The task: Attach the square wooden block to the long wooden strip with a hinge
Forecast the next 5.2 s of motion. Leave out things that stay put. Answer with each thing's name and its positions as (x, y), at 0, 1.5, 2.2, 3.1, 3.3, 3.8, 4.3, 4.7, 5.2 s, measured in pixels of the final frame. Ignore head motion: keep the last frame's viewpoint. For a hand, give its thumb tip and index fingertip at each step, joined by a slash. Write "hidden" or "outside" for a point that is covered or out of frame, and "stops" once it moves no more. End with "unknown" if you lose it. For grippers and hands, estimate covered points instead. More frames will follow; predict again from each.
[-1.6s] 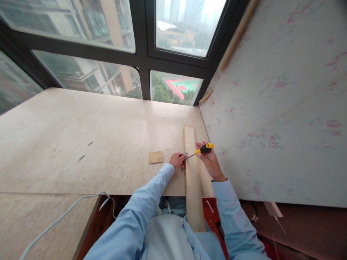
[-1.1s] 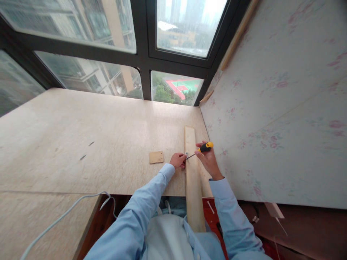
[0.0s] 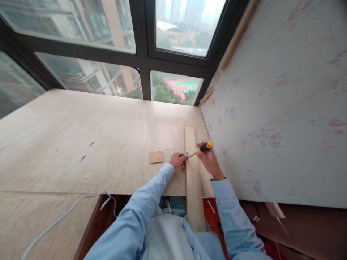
right hand: (197, 151)/(201, 143) (195, 151)/(202, 149) (193, 151)/(202, 148) (198, 154)/(200, 144) (195, 152)/(202, 149) (198, 154)/(201, 145) (196, 154)/(201, 142) (194, 150)/(201, 149) (196, 150)/(203, 150)

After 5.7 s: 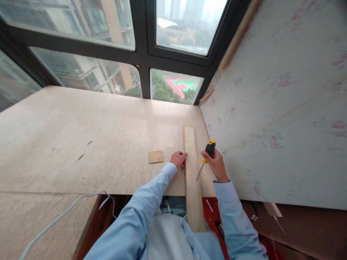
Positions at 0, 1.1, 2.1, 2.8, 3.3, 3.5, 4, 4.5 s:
yellow and black screwdriver: (206, 157) (203, 147) (199, 145) (200, 145) (198, 145) (198, 145) (199, 146) (204, 149)
right hand: (202, 151)/(205, 152) (200, 148)/(201, 145) (193, 145)/(200, 143) (193, 144)/(202, 140) (196, 146)/(199, 142) (194, 145)/(199, 143) (193, 146)/(200, 146) (198, 147)/(204, 149)

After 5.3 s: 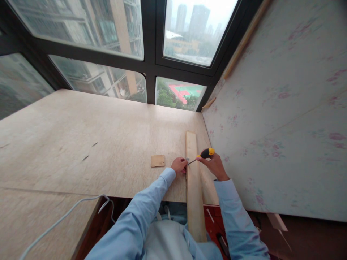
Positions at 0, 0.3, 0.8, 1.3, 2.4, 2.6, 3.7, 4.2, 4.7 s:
yellow and black screwdriver: (202, 156) (201, 156) (200, 155) (203, 157) (202, 158) (202, 158) (208, 174) (212, 166) (210, 165)
long wooden strip: (194, 183) (194, 183) (194, 183) (194, 183) (194, 183) (194, 183) (197, 182) (202, 174) (202, 173)
small metal hinge: (188, 161) (188, 161) (188, 160) (188, 161) (187, 162) (187, 161) (190, 159) (195, 153) (195, 152)
left hand: (188, 162)/(188, 164) (188, 162)/(188, 164) (188, 162)/(188, 164) (188, 162)/(188, 164) (188, 162)/(187, 163) (188, 162)/(188, 163) (190, 167)/(190, 166) (198, 165)/(199, 160) unknown
right hand: (196, 157)/(201, 155) (199, 159)/(200, 146) (195, 153)/(201, 150) (197, 156)/(205, 155) (199, 159)/(202, 151) (197, 157)/(203, 157) (205, 168)/(202, 168) (210, 159)/(207, 160) (208, 158)/(207, 160)

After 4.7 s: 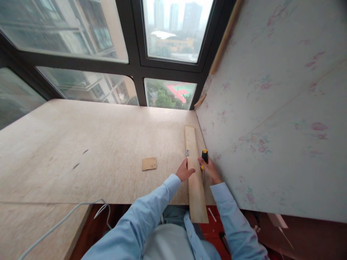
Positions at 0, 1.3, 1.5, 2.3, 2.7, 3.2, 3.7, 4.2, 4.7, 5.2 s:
square wooden block: (149, 164) (149, 164) (149, 164) (150, 164) (157, 159) (178, 154) stops
right hand: (199, 157)/(200, 160) (202, 165)/(203, 166) (202, 165)/(204, 167) (202, 168)/(202, 165) (198, 164)/(198, 157) (187, 158)/(187, 148) (184, 162)/(184, 151) (187, 161)/(184, 152) (185, 157)/(183, 151) (184, 157)/(181, 150)

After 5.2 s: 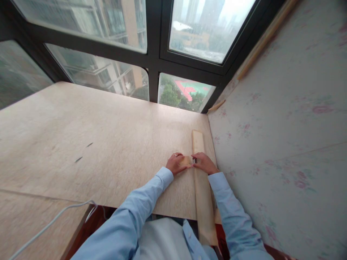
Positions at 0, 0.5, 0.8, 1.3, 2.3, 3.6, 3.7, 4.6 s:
left hand: (187, 167)/(185, 158) (187, 167)/(185, 157) (187, 167)/(185, 157) (187, 165)/(186, 153) (188, 164)/(180, 150) (188, 164)/(180, 150) (188, 164)/(180, 150) (189, 163)/(186, 156)
right hand: (193, 165)/(190, 157) (190, 165)/(190, 157) (190, 164)/(189, 156) (190, 162)/(189, 155) (192, 160)/(191, 155) (194, 156)/(193, 158) (194, 156)/(193, 158) (194, 159)/(194, 156)

